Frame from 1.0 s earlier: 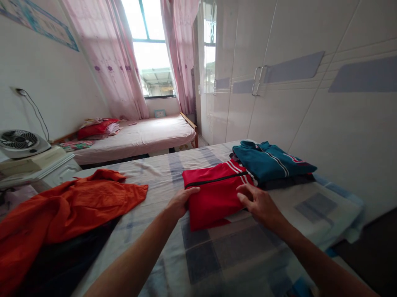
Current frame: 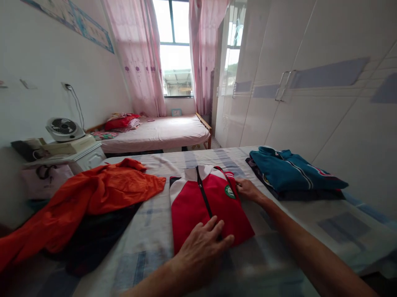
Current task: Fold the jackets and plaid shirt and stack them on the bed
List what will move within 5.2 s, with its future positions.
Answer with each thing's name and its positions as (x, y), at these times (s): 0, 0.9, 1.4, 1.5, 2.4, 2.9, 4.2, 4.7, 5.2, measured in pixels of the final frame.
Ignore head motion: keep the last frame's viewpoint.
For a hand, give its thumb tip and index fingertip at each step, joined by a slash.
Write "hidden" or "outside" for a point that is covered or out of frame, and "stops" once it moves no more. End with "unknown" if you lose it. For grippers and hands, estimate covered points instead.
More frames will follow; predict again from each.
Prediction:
left hand: (220, 248)/(232, 232) (185, 186)/(180, 173) (222, 235)/(229, 216) (227, 239)/(235, 221) (203, 166)/(202, 175) (196, 178)/(198, 172) (194, 172)/(199, 167) (194, 171)/(199, 166) (197, 169)/(196, 162)

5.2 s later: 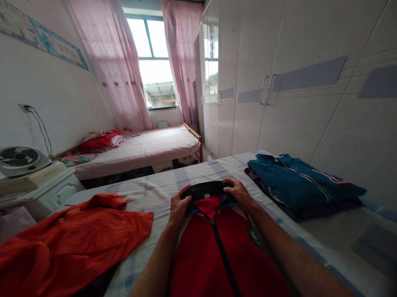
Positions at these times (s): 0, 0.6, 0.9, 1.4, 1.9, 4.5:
red, white and navy zip jacket: (218, 247) (218, 248) (219, 248) (219, 249) (223, 259) (227, 272)
left hand: (192, 196)/(190, 185) (190, 195)/(189, 188) (190, 193)/(189, 189) (189, 193)/(190, 196) (193, 198)/(192, 189) outside/(228, 288)
right hand: (224, 189)/(221, 182) (224, 185)/(221, 182) (224, 185)/(221, 185) (224, 185)/(223, 190) (226, 179)/(223, 172) outside/(230, 295)

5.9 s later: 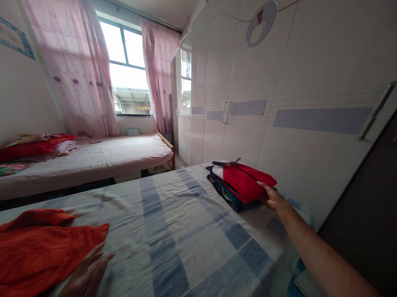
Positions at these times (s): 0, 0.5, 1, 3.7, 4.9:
orange hooded jacket with green print: (43, 247) (43, 247) (43, 247) (134, 269) (150, 275)

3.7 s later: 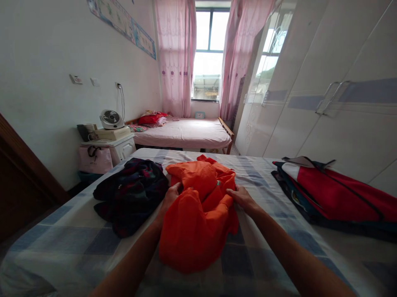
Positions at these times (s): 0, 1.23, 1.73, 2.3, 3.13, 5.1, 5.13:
orange hooded jacket with green print: (198, 210) (211, 220) (177, 236) (270, 204) (244, 200) (230, 135) (230, 140)
right hand: (226, 188)/(225, 191) outside/(239, 273) outside (312, 230)/(303, 219) (277, 213)/(275, 208) (299, 135)/(294, 133) (298, 144)/(293, 142)

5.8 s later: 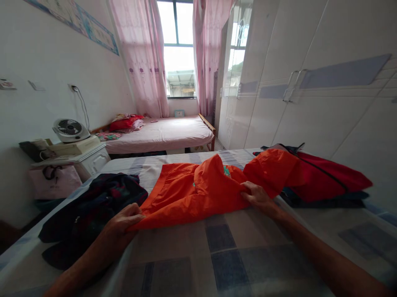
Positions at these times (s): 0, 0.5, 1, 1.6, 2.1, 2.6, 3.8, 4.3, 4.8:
orange hooded jacket with green print: (208, 190) (205, 221) (208, 218) (193, 200) (191, 202) (198, 224) (204, 223) (206, 219) (203, 220)
left hand: (144, 226)/(143, 234) (150, 192)/(151, 189) (165, 177)/(165, 178) (159, 180)/(161, 174) (126, 254)/(138, 236) (118, 284)/(135, 261) (137, 231)/(137, 229) (140, 234)/(137, 232) (136, 238)/(133, 235)
right hand: (243, 193)/(240, 189) (272, 194)/(263, 190) (238, 183)/(237, 185) (236, 174)/(233, 169) (233, 202)/(230, 198) (271, 257)/(259, 244) (257, 213)/(253, 208) (241, 187)/(235, 191) (258, 204)/(256, 205)

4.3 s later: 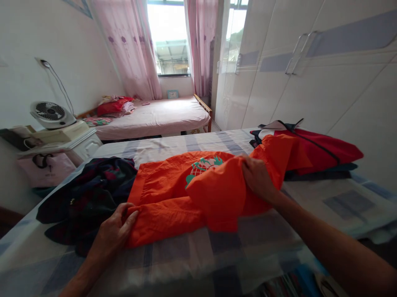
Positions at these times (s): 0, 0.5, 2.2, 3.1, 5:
orange hooded jacket with green print: (202, 194) (199, 196) (204, 192) (200, 191) (191, 193)
left hand: (138, 210)/(136, 209) (134, 214)/(132, 212) (182, 177)/(182, 173) (185, 198)/(190, 184) (204, 195)/(211, 182)
right hand: (236, 163)/(230, 167) (252, 178)/(250, 179) (246, 194)/(244, 195) (236, 192)/(228, 174) (207, 134)/(206, 135)

